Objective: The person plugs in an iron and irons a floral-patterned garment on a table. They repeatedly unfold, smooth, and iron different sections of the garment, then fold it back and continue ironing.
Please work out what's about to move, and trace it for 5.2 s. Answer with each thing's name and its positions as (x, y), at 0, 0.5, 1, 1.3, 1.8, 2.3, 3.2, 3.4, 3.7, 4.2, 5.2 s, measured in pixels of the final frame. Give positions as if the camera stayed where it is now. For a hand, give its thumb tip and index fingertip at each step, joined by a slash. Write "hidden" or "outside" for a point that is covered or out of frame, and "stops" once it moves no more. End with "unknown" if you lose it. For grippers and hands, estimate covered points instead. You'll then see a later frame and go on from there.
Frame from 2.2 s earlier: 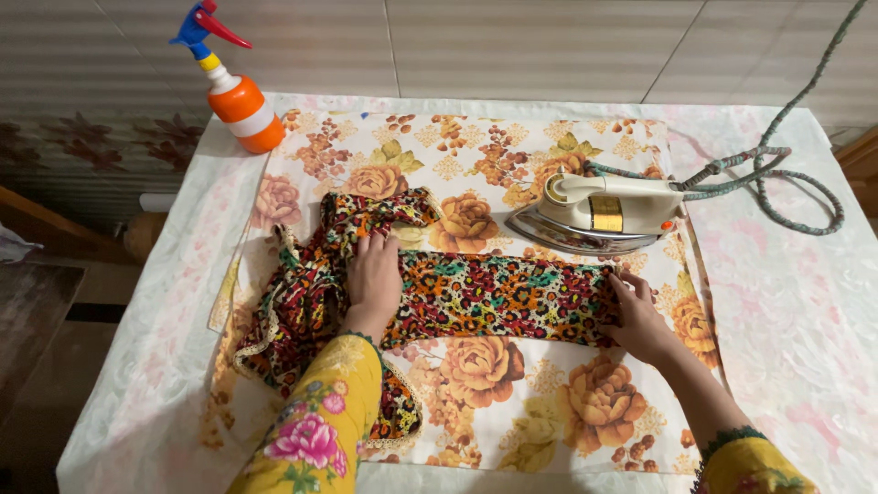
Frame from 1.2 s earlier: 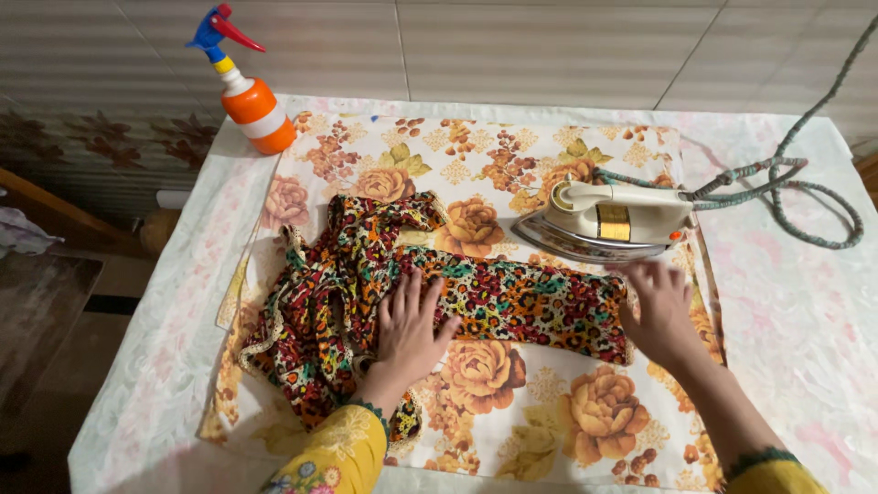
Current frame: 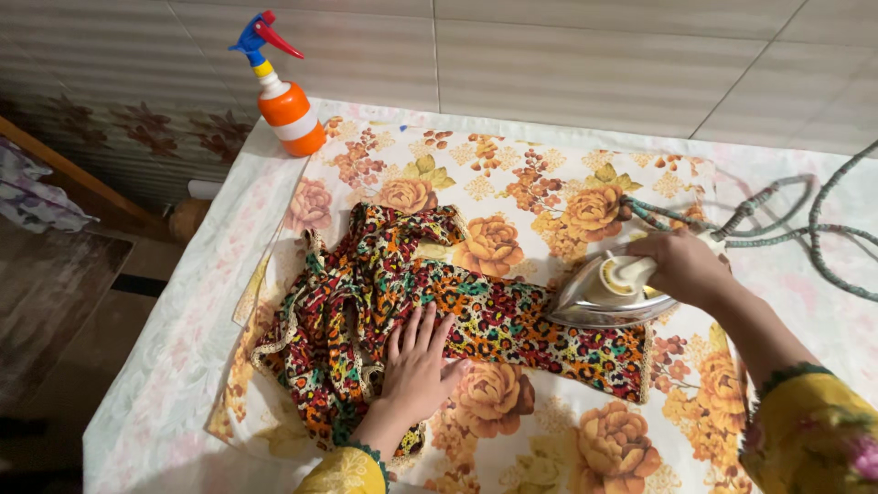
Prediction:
cream electric iron: (628, 288) (576, 292) (584, 320) (618, 336) (649, 310) (627, 348) (612, 333) (612, 359) (631, 349) (640, 334) (588, 323)
right hand: (642, 271)/(627, 255) (565, 272)/(558, 263) (575, 305)/(567, 293) (612, 319)/(599, 305) (648, 277)/(647, 275) (609, 335)/(605, 320) (618, 306)/(598, 292) (610, 340)/(594, 315) (628, 328)/(618, 307) (639, 317)/(624, 301) (584, 292)/(572, 278)

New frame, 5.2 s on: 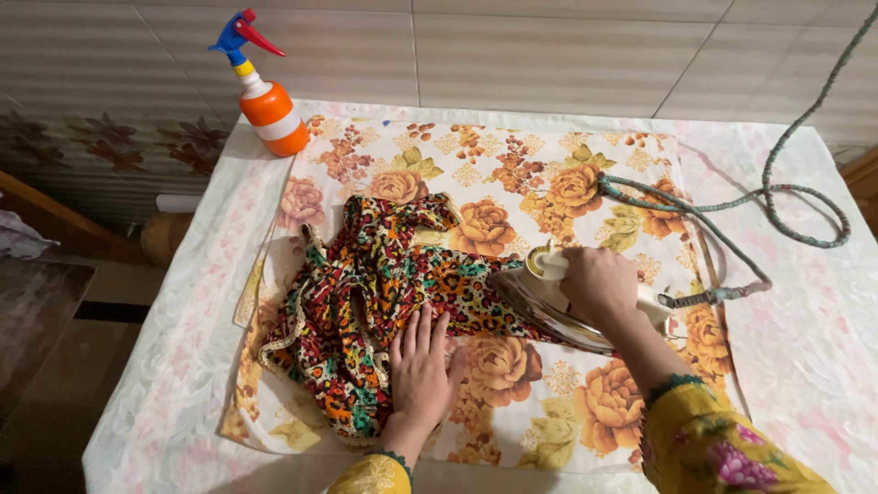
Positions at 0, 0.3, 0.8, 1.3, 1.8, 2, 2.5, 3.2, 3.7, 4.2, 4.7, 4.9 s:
cream electric iron: (576, 299) (563, 294) (533, 286) (506, 278) (478, 274) (473, 275) (469, 291) (487, 306) (500, 293) (466, 287) (466, 300) (480, 309)
left hand: (462, 346)/(441, 312) (460, 348)/(440, 313) (457, 349)/(439, 312) (456, 349)/(437, 313) (445, 349)/(430, 321) (444, 350)/(427, 321) (424, 356)/(408, 348) (410, 358)/(392, 357) (416, 357)/(399, 358) (423, 364)/(405, 355) (419, 359)/(398, 358) (415, 360)/(397, 358)
right hand: (572, 269)/(559, 257) (556, 267)/(551, 263) (529, 256)/(525, 258) (500, 252)/(492, 252) (471, 248)/(474, 248) (466, 246)/(472, 247) (458, 275)/(454, 272) (478, 293)/(463, 287) (492, 259)/(496, 262) (457, 261)/(460, 259) (460, 280)/(448, 275) (471, 288)/(458, 288)

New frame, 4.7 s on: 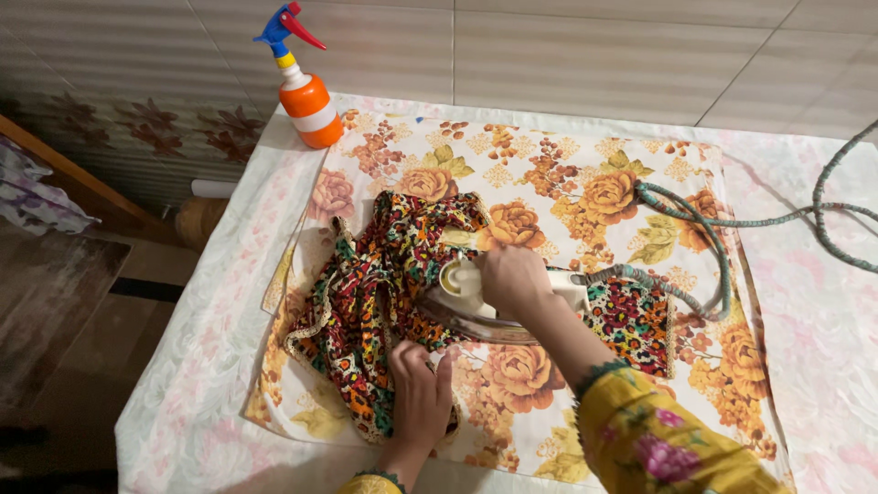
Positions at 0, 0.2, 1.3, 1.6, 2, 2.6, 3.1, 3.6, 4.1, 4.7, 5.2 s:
cream electric iron: (498, 299) (512, 309) (581, 275) (588, 244) (590, 229) (603, 227) stops
left hand: (446, 356)/(424, 353) (443, 356)/(424, 353) (460, 350)/(439, 339) (456, 348)/(438, 338) (457, 350)/(439, 335) (433, 336)/(430, 324) (403, 309)/(410, 314) (406, 319)/(401, 291) (355, 252)/(301, 213) (447, 284)/(446, 266) (415, 313)/(417, 301)
right hand: (491, 279)/(479, 273) (502, 288)/(488, 287) (575, 256)/(564, 251) (577, 222)/(571, 219) (579, 214)/(573, 206) (561, 373)/(564, 327) (637, 349)/(637, 337) (650, 358)/(643, 339) (628, 354)/(618, 349) (654, 347)/(655, 321) (652, 367)/(666, 306)

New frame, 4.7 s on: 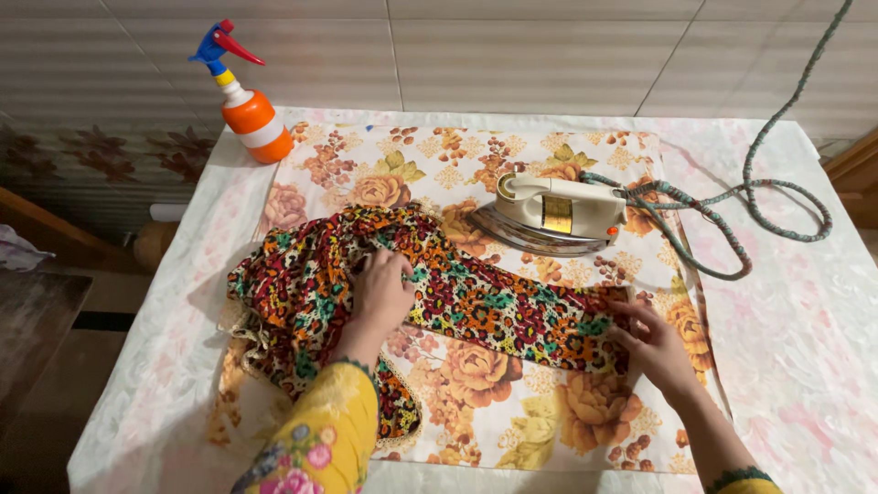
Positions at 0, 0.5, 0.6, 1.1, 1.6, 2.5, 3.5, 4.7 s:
cream electric iron: (550, 217) (550, 217) (550, 217) (550, 217) (550, 217) (552, 244) (502, 272) (542, 325)
left hand: (411, 287)/(409, 270) (382, 319)/(384, 306) (377, 316)/(378, 304) (394, 320)/(392, 314) (465, 331)/(451, 292) (446, 342)/(429, 302) (442, 350)/(427, 309) (442, 327)/(435, 317)
right hand: (613, 331)/(613, 306) (613, 351)/(622, 291) (613, 352)/(622, 292) (602, 346)/(631, 296) (569, 322)/(581, 280) (560, 223)/(550, 211) (500, 250)/(502, 246) (540, 311)/(525, 294)

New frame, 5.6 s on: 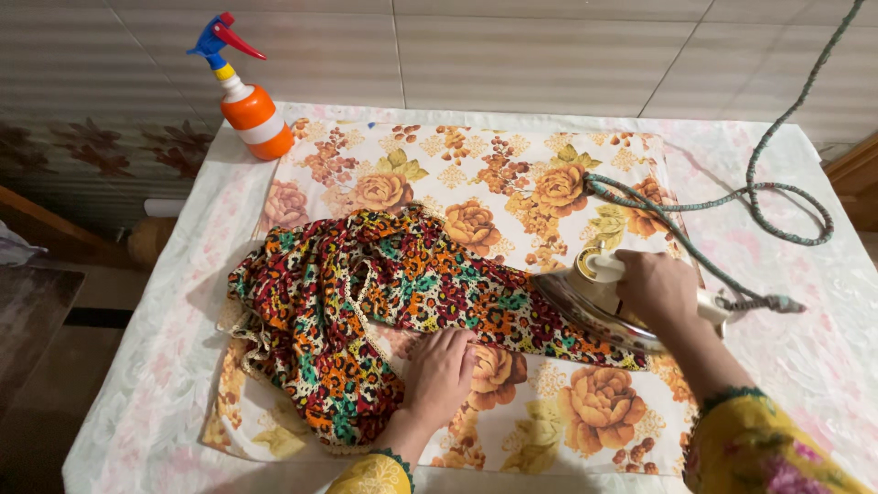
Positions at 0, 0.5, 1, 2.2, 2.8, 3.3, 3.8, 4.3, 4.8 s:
cream electric iron: (628, 301) (610, 329) (586, 307) (505, 315) (482, 302) (484, 288) (516, 271) (541, 246) (560, 217)
left hand: (471, 346)/(470, 337) (468, 342)/(467, 332) (470, 345)/(467, 331) (411, 333)/(398, 334) (409, 335)/(394, 335) (414, 338)/(400, 334) (427, 337)/(414, 332) (453, 329)/(434, 316) (451, 336)/(430, 322)
right hand: (625, 279)/(618, 270) (594, 321)/(585, 300) (583, 284)/(576, 277) (498, 300)/(490, 296) (471, 288)/(461, 274) (479, 265)/(472, 260) (510, 243)/(506, 242) (532, 222)/(528, 222) (559, 194)/(560, 198)

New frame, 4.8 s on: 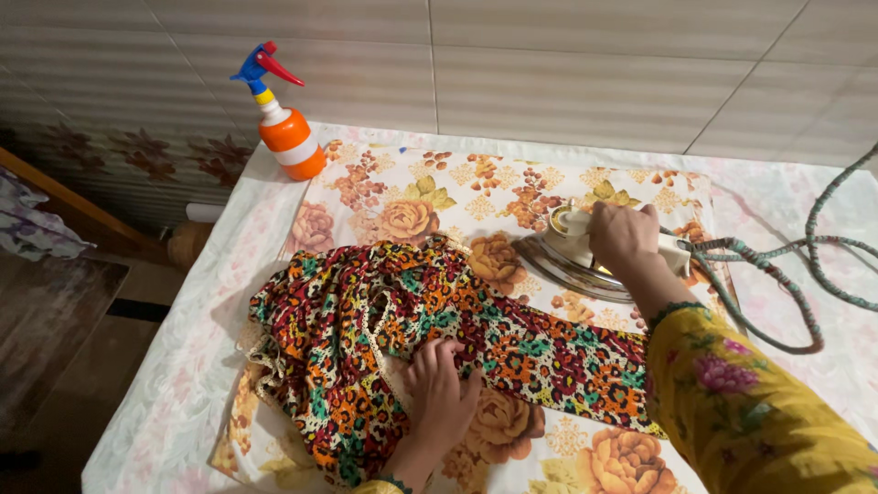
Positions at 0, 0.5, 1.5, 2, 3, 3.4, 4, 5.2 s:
multicolored patterned garment: (407, 332) (407, 332) (426, 344) (460, 283) (490, 425) (500, 412) (503, 440) (529, 437)
left hand: (478, 368)/(458, 350) (449, 364)/(431, 344) (403, 338)/(389, 298) (418, 268)/(398, 216) (470, 354)/(457, 296) (417, 356)/(401, 328) (496, 360)/(483, 315) (471, 414)/(437, 384)
right hand: (600, 227)/(601, 230) (515, 315)/(491, 278) (571, 364)/(583, 348) (661, 316)/(645, 283) (528, 384)/(534, 350) (607, 359)/(606, 339) (537, 383)/(532, 406) (599, 342)/(587, 343)

